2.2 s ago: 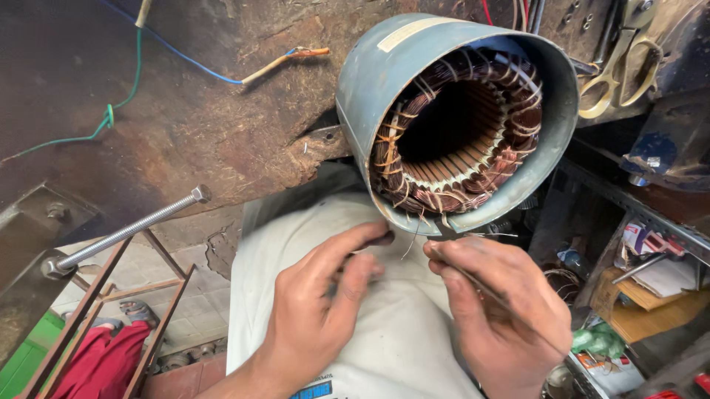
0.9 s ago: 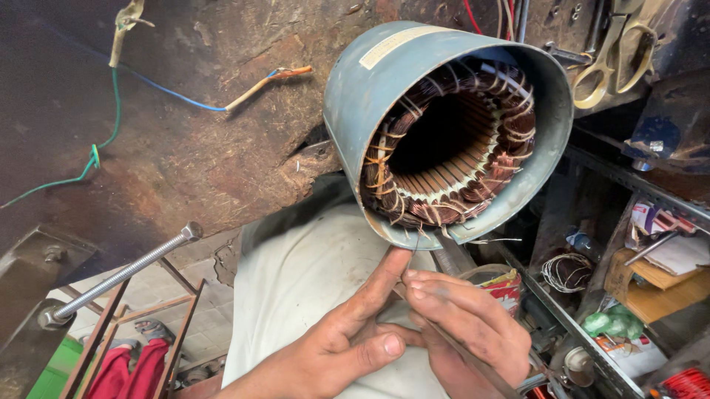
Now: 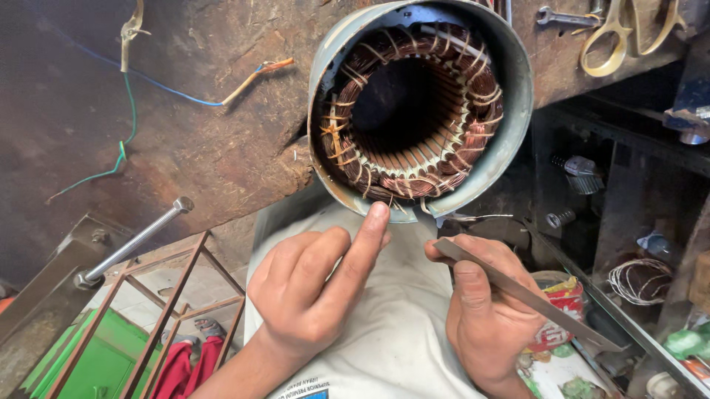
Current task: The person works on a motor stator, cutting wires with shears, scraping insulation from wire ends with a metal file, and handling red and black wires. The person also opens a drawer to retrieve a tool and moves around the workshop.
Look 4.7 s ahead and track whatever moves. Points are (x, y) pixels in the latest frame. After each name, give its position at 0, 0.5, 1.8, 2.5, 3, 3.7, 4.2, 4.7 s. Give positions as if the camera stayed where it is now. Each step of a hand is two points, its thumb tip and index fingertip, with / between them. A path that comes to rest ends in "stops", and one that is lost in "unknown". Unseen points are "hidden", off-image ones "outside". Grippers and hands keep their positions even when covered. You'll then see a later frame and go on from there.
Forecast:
flat metal hacksaw blade: (528, 296) (489, 307) (433, 344) (457, 344) (503, 327) (467, 296) (430, 332) (486, 260)
left hand: (375, 237)/(378, 209) (377, 253)/(378, 218) (371, 277)/(381, 220) (370, 275)/(379, 220) (372, 270)/(368, 226) (364, 257)/(344, 248) (369, 262)/(343, 251) (366, 258)/(339, 252)
right hand: (463, 266)/(467, 240) (412, 252)/(422, 228) (377, 278)/(392, 263) (401, 263)/(419, 248) (440, 278)/(459, 261) (398, 259)/(406, 236) (383, 262)/(389, 244) (417, 249)/(417, 229)

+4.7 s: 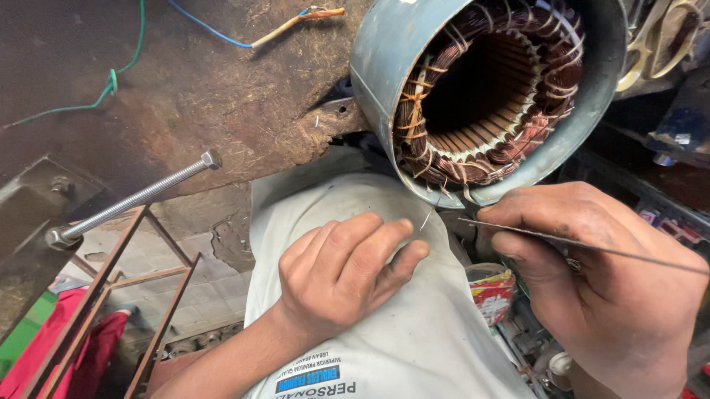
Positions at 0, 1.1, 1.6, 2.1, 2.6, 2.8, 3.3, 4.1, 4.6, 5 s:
flat metal hacksaw blade: (588, 246) (466, 237) (652, 274) (516, 262) (503, 267) (483, 282) (554, 274) (689, 251) (557, 333) (629, 319)
left hand: (417, 237)/(398, 229) (406, 249)/(422, 250) (403, 241)/(420, 230) (424, 223)/(428, 198) (415, 228)/(420, 192) (417, 233)/(423, 202) (528, 271)/(575, 238) (459, 277)/(448, 284) (458, 283)/(442, 301) (468, 290)/(455, 302)
right hand: (493, 231)/(504, 210) (454, 260)/(433, 217) (557, 252)/(539, 225) (461, 233)/(484, 230) (456, 224)/(491, 208) (442, 252)/(468, 237) (533, 236)/(562, 230) (548, 254)/(558, 239) (486, 285)/(483, 280) (499, 267)/(504, 264)

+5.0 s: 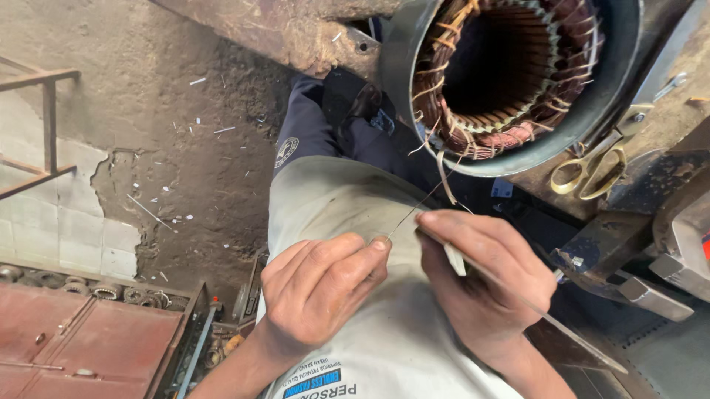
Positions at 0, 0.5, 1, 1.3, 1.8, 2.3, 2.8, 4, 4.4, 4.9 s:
flat metal hacksaw blade: (521, 301) (688, 258) (632, 243) (606, 230) (580, 283) (570, 282) (621, 287) (648, 303) (598, 321) (461, 286)
left hand: (386, 246)/(375, 239) (652, 73)/(683, 10) (451, 239)/(434, 200) (433, 235)/(444, 208) (458, 226)/(449, 175) (465, 220)/(458, 163) (504, 202)/(480, 141) (332, 232)/(352, 217) (453, 211)/(452, 173) (416, 216)/(433, 169)
right hand: (425, 234)/(439, 216) (600, 232)/(608, 228) (529, 232)/(548, 216) (484, 229)/(496, 208) (494, 223)/(522, 201) (500, 223)/(529, 206) (517, 221)/(536, 205) (554, 236)/(573, 222) (499, 235)/(526, 218) (429, 217)/(458, 195)

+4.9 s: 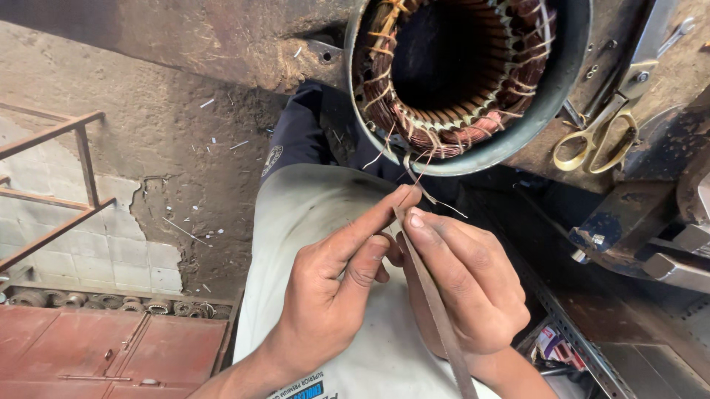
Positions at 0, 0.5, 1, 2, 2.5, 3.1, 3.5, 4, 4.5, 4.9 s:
flat metal hacksaw blade: (437, 310) (427, 304) (456, 316) (564, 285) (532, 310) (501, 329) (465, 301) (571, 311) (437, 241) (442, 226)
left hand: (383, 243)/(399, 190) (384, 233)/(403, 190) (381, 235)/(397, 189) (353, 205)/(366, 174) (411, 226)/(425, 172) (396, 233)/(409, 188) (391, 233)/(398, 185) (389, 253)/(355, 223) (380, 245)/(373, 225) (373, 239)/(364, 247)
right hand: (403, 238)/(420, 218) (402, 248)/(415, 222) (405, 253)/(414, 227) (478, 263)/(496, 239) (458, 245)/(468, 216) (430, 232)/(455, 212) (414, 226)/(440, 210) (471, 256)/(476, 233) (450, 268)/(423, 200) (426, 243)/(416, 215)

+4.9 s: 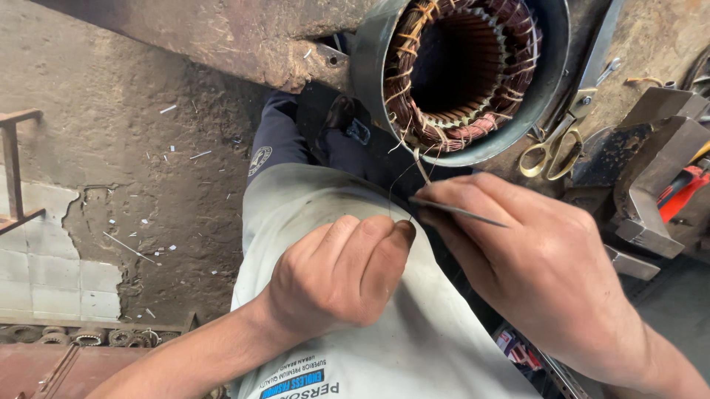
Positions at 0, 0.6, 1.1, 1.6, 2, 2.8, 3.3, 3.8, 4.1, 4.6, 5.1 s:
flat metal hacksaw blade: (459, 212) (521, 212) (518, 216) (603, 216) (362, 143) (480, 75) (476, 98) (505, 116) (512, 134) (528, 174) (469, 304)
left hand: (392, 227)/(387, 233) (397, 233)/(378, 226) (385, 218)/(373, 224) (411, 234)/(392, 223) (394, 223)/(391, 227) (395, 210)/(381, 233) (392, 212)/(378, 238) (394, 213)/(382, 231) (393, 219)/(386, 233) (395, 216)/(380, 238) (392, 223)/(382, 239)
right hand: (443, 229)/(438, 201) (432, 221)/(425, 201) (429, 220)/(421, 204) (473, 218)/(475, 202) (429, 206)/(431, 180) (436, 175)/(432, 154) (433, 188)/(437, 168) (442, 195)/(439, 176) (433, 206)/(430, 192) (442, 210)/(450, 193) (427, 241)/(435, 216)

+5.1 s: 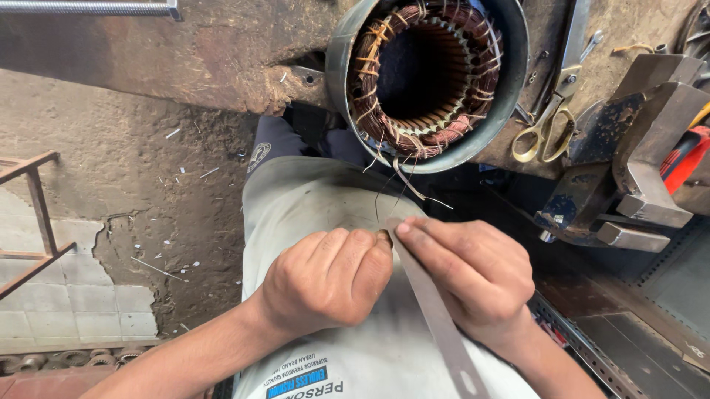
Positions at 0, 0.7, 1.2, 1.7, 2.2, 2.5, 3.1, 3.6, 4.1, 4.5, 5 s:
flat metal hacksaw blade: (439, 316) (569, 295) (585, 288) (612, 132) (589, 121) (589, 121) hidden hidden hidden hidden hidden
left hand: (374, 235)/(365, 252) (409, 233)/(367, 216) (376, 253)/(352, 263) (328, 262)/(313, 269) (383, 219)/(382, 195) (189, 276)/(190, 248) (24, 235)/(17, 218) outside outside outside outside
right hand: (409, 249)/(410, 226) (475, 243)/(488, 230) (475, 247)/(495, 236) (556, 148)/(569, 149) (478, 223)/(496, 210) (426, 160)/(426, 146) outside (153, 214)/(136, 176) outside outside outside

